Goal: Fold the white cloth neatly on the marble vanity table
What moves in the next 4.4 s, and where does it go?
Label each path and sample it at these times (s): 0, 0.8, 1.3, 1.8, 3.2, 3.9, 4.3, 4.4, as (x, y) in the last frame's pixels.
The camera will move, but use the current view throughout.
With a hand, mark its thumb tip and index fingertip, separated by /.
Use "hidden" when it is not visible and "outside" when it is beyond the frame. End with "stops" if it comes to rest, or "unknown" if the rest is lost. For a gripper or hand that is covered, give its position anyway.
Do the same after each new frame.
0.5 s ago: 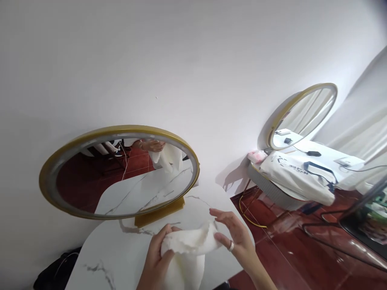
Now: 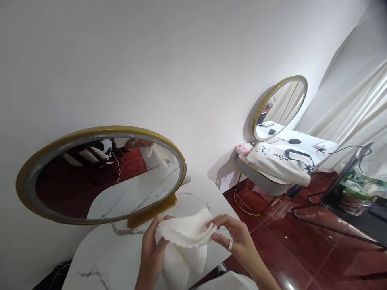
white cloth with scalloped edges: (184, 242) (197, 239) (216, 217) (214, 202) (208, 227) (205, 221) (199, 211) (201, 216)
left hand: (171, 227)/(162, 238) (182, 229)/(176, 230) (184, 234)/(183, 235) (176, 215)/(176, 219) (175, 209)/(178, 204) (189, 201)/(182, 194) (188, 192)/(188, 186) (195, 202)/(192, 192)
right hand: (211, 236)/(213, 231) (228, 211)/(230, 211) (236, 185)/(239, 184) (236, 166)/(240, 163) (212, 182)/(215, 182) (199, 198)/(197, 189) (193, 190)/(193, 181) (197, 198)/(194, 187)

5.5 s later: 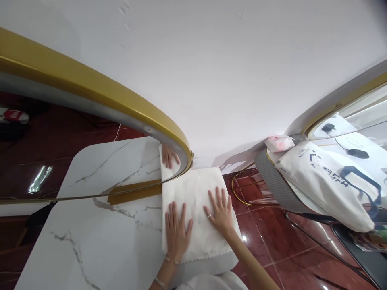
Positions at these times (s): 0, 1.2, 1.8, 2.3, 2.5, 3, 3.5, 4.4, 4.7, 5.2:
white cloth with scalloped edges: (197, 214) (200, 201) (190, 230) (184, 236) (153, 248) (148, 242) (100, 261) (83, 273) (82, 256) (93, 225)
left hand: (189, 220)/(185, 204) (192, 214)/(191, 200) (188, 252)/(183, 233) (173, 204)/(170, 191) (146, 213)/(141, 200) (171, 206)/(173, 192) (130, 216)/(135, 202) (84, 244)/(84, 227) (86, 225)/(86, 210) (89, 204)/(95, 194)
right hand: (206, 207)/(209, 191) (210, 206)/(212, 191) (195, 250)/(198, 226) (193, 236)/(195, 219) (164, 254)/(164, 232) (159, 250)/(159, 230) (107, 280)/(115, 245) (96, 267)/(100, 243) (101, 221)/(105, 204) (110, 199)/(115, 190)

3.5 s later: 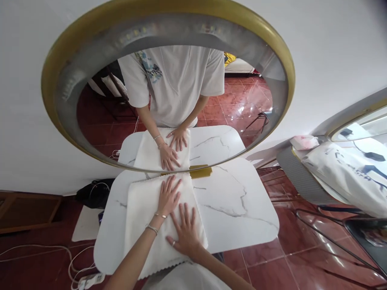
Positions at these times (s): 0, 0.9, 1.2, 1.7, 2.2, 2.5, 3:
white cloth with scalloped edges: (162, 224) (147, 233) (143, 220) (145, 198) (142, 194) (136, 201) (142, 223)
left hand: (179, 192)/(183, 180) (142, 211)/(141, 198) (140, 196)/(139, 184) (141, 180)/(143, 172) (141, 179)/(140, 169) (123, 192)/(124, 183) (136, 224)/(131, 208)
right hand: (169, 239)/(173, 212) (155, 230)/(156, 211) (154, 194)/(156, 180) (158, 177)/(158, 171) (148, 177)/(154, 170) (141, 192)/(140, 185) (150, 221)/(149, 204)

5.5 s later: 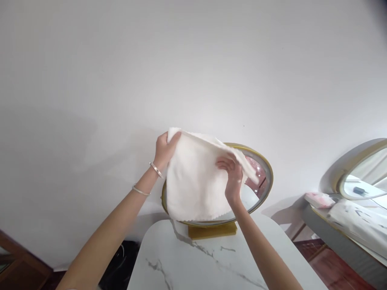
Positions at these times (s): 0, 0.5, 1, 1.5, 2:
white cloth with scalloped edges: (201, 175) (212, 173) (212, 174) (208, 172) (184, 204)
left hand: (182, 136)/(179, 144) (192, 156)/(193, 149) (208, 157)/(210, 144) (204, 144)/(207, 142) (162, 189)/(164, 186)
right hand: (233, 173)/(229, 157) (218, 155)/(223, 147) (214, 147)/(214, 140) (226, 162)/(236, 149) (183, 195)/(171, 192)

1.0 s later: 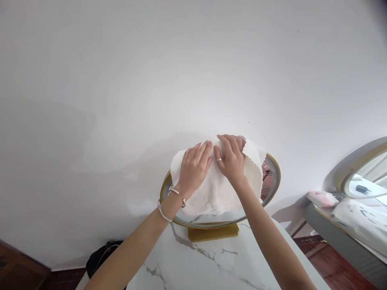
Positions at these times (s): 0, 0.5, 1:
white cloth with scalloped edges: (215, 177) (211, 175) (184, 209)
left hand: (211, 158)/(214, 143) (207, 143)/(210, 141) (160, 192)/(162, 188)
right hand: (217, 147)/(218, 139) (231, 163)/(242, 149) (183, 199)/(170, 196)

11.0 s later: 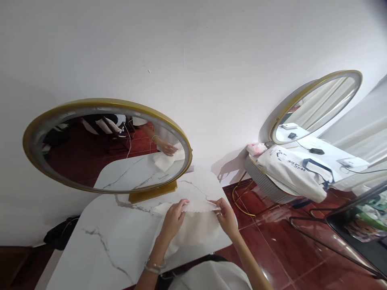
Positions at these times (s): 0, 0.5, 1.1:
left hand: (182, 212)/(190, 204) (180, 218)/(188, 210) (178, 206)/(182, 202)
right hand: (217, 214)/(218, 209) (216, 204)/(214, 208) (209, 200)/(209, 202)

